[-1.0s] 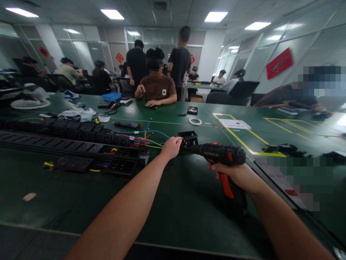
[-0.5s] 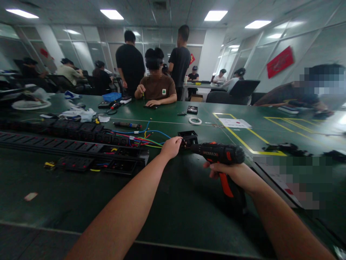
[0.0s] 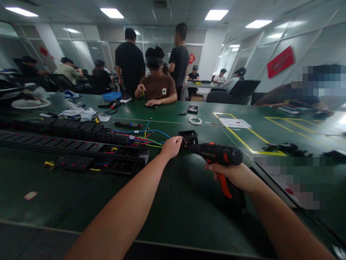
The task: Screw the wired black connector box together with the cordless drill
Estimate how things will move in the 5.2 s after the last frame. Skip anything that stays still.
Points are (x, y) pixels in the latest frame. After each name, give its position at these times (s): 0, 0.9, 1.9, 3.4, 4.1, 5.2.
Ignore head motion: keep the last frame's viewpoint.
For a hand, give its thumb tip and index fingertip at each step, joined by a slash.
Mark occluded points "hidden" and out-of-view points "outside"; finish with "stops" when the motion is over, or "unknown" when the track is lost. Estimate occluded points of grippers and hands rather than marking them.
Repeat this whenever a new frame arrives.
right hand: (207, 166)/(206, 165) (208, 166)/(207, 167) (209, 166)/(207, 166) (207, 167)/(213, 173) (206, 167)/(204, 165) (207, 167)/(210, 169)

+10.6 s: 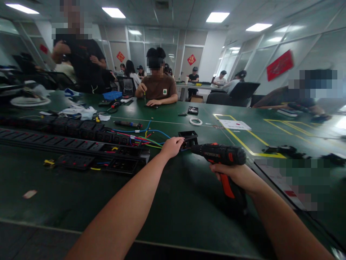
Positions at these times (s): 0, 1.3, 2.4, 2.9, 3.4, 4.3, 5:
right hand: (210, 167)/(215, 171) (213, 165)/(209, 160) (212, 164)/(212, 165) (213, 164)/(212, 165) (212, 166)/(213, 167) (212, 166)/(216, 171) (213, 164)/(210, 163)

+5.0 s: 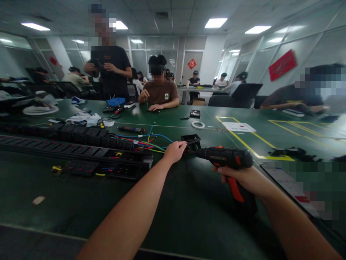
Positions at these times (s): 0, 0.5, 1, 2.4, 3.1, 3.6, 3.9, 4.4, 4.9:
right hand: (217, 169)/(214, 167) (214, 168)/(214, 170) (214, 170)/(219, 176) (214, 171)/(220, 176) (215, 172)/(211, 168) (213, 171)/(211, 169) (214, 172)/(216, 175) stops

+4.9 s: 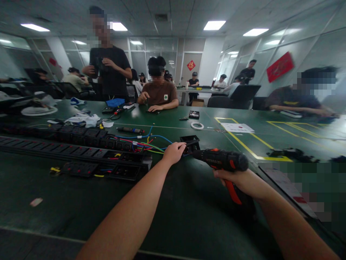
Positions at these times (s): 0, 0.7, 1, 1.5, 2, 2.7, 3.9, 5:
right hand: (213, 172)/(217, 177) (213, 172)/(217, 177) (213, 172)/(215, 174) (213, 172)/(211, 170) (213, 172)/(213, 174) (213, 172)/(216, 176) (212, 172)/(218, 178) (212, 172)/(209, 170)

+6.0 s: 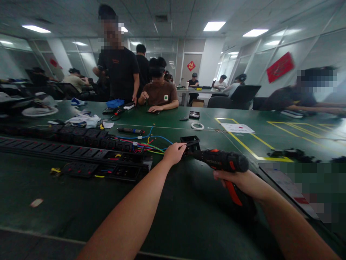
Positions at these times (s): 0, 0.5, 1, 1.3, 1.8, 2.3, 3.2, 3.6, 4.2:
right hand: (212, 172)/(217, 178) (212, 172)/(216, 177) (212, 173)/(218, 177) (213, 173)/(217, 178) (213, 173)/(217, 178) (213, 173)/(212, 171) (212, 172)/(216, 176) (213, 172)/(218, 178) (213, 172)/(219, 178)

